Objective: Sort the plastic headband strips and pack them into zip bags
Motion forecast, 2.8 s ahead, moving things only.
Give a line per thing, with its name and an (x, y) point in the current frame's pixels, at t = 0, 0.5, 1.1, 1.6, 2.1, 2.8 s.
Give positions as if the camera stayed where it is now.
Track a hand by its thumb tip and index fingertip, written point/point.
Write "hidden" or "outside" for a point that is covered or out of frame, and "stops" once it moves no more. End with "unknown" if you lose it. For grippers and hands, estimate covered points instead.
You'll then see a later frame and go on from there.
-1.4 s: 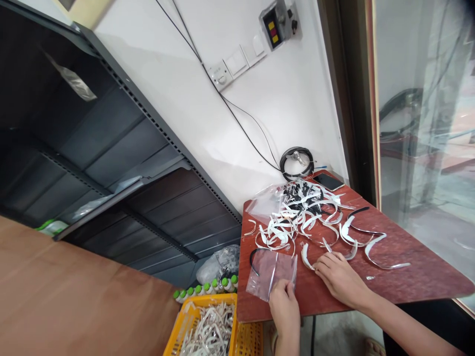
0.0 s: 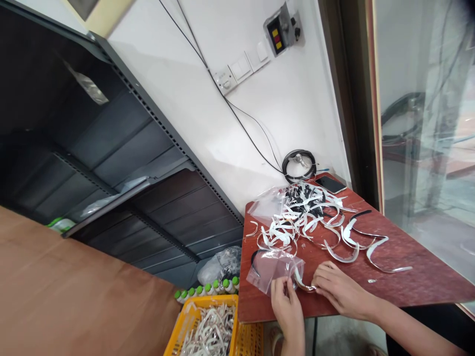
clear zip bag: (275, 271) (278, 275) (279, 276) (276, 278) (281, 285) (298, 289)
bunch of white headband strips: (300, 280) (290, 273) (288, 280) (283, 280) (283, 286) (293, 282)
left hand: (288, 280)/(292, 283) (297, 292)/(298, 285) (307, 319)/(299, 301) (295, 315)/(301, 318) (310, 319)/(317, 324) (322, 314)/(320, 293)
right hand: (320, 287)/(317, 293) (308, 296)/(301, 286) (307, 289)/(305, 293) (300, 287)/(301, 293) (309, 301)/(297, 303) (321, 273)/(317, 268)

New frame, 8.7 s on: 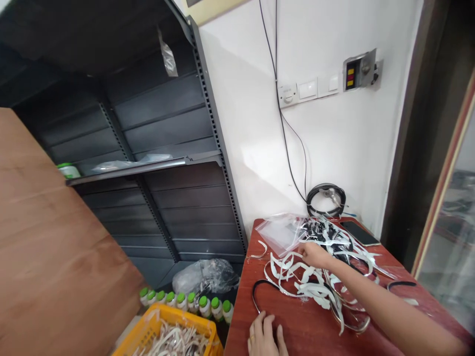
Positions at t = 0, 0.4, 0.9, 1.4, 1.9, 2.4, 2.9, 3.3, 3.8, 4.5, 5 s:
narrow white headband strip: hidden hidden hidden hidden (327, 330) (298, 318) stops
right hand: (302, 257)/(302, 260) (332, 287)/(319, 280) (350, 276)/(341, 275) (347, 273)/(342, 278) (336, 313)/(322, 304) (371, 306)/(369, 293) (360, 268)/(351, 264) (352, 278)/(349, 275) (355, 278)/(350, 273) (352, 265)/(350, 261) (367, 275)/(362, 272)

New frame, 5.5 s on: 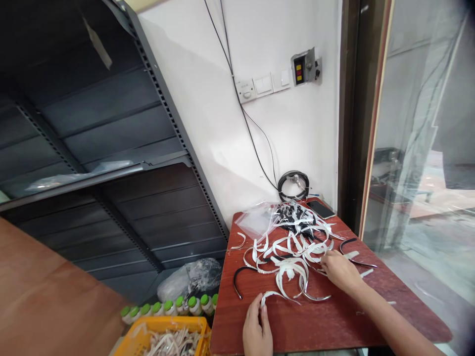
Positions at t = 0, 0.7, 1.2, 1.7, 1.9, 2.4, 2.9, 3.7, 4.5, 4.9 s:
narrow white headband strip: (269, 294) (269, 294) (265, 304) (265, 304) (265, 304) (265, 304) (265, 304) (265, 304) (273, 300) (248, 313)
wide white headband strip: (315, 259) (309, 274) (297, 301) (297, 302) (297, 302) (296, 303) (298, 304) (298, 304) (296, 309) (289, 306)
left hand: (264, 309)/(261, 295) (263, 308)/(261, 296) (240, 307)/(250, 298) (224, 314)/(236, 319) (225, 312)/(236, 327) (224, 313)/(235, 329) (223, 314)/(234, 330) (223, 313)/(237, 302) (266, 311)/(267, 296) (248, 326)/(248, 299)
right hand: (324, 262)/(325, 271) (314, 274)/(319, 284) (307, 307)/(315, 320) (306, 310)/(310, 321) (305, 312)/(310, 323) (306, 313)/(309, 322) (306, 313)/(309, 322) (306, 312)/(310, 322) (307, 316)/(311, 329) (302, 311)/(303, 321)

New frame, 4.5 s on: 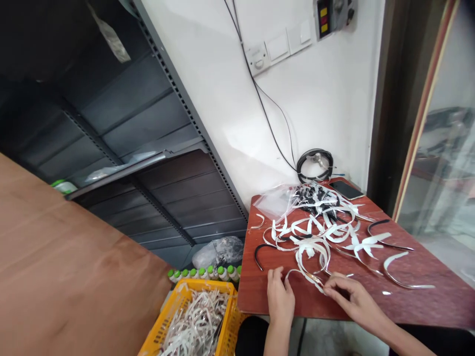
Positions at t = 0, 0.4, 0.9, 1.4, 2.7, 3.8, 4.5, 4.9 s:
narrow white headband strip: (291, 272) (267, 280) (277, 269) (275, 276) (283, 284) (277, 287) stops
wide white headband strip: (314, 281) (307, 278) (303, 289) (303, 289) (294, 288) (283, 298) (285, 291) (288, 291)
thin curved headband strip: hidden hidden (301, 251) (305, 252) (299, 264) stops
left hand: (284, 281)/(285, 268) (268, 291)/(268, 270) (281, 273)/(278, 263) (275, 270)/(276, 265) (281, 282)/(284, 277) (277, 288)/(281, 291) (279, 287)/(280, 282) (283, 286)/(283, 282)
right hand: (325, 288)/(329, 299) (320, 283)/(321, 291) (319, 246)/(321, 252) (312, 245)/(316, 253) (308, 278)/(306, 279) (293, 288)/(289, 276) (308, 281)/(309, 281) (311, 279)/(311, 281)

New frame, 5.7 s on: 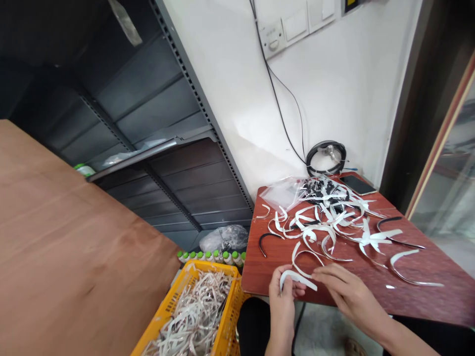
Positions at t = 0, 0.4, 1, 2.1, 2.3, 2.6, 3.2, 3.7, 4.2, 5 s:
narrow white headband strip: (288, 276) (291, 276) (303, 286) (296, 280) (299, 280) (306, 274) (303, 261) (309, 263) stops
wide white headband strip: (298, 278) (300, 278) (311, 297) (304, 285) (306, 281) (306, 278) (305, 262) (314, 265) stops
right hand: (327, 285)/(312, 279) (323, 292)/(305, 290) (312, 282)/(306, 283) (308, 287)/(302, 282) (312, 283)/(314, 291) (320, 270)/(318, 272) (316, 264)/(311, 264) (351, 226)/(344, 216) (348, 215)/(344, 214) (341, 222)/(339, 228)

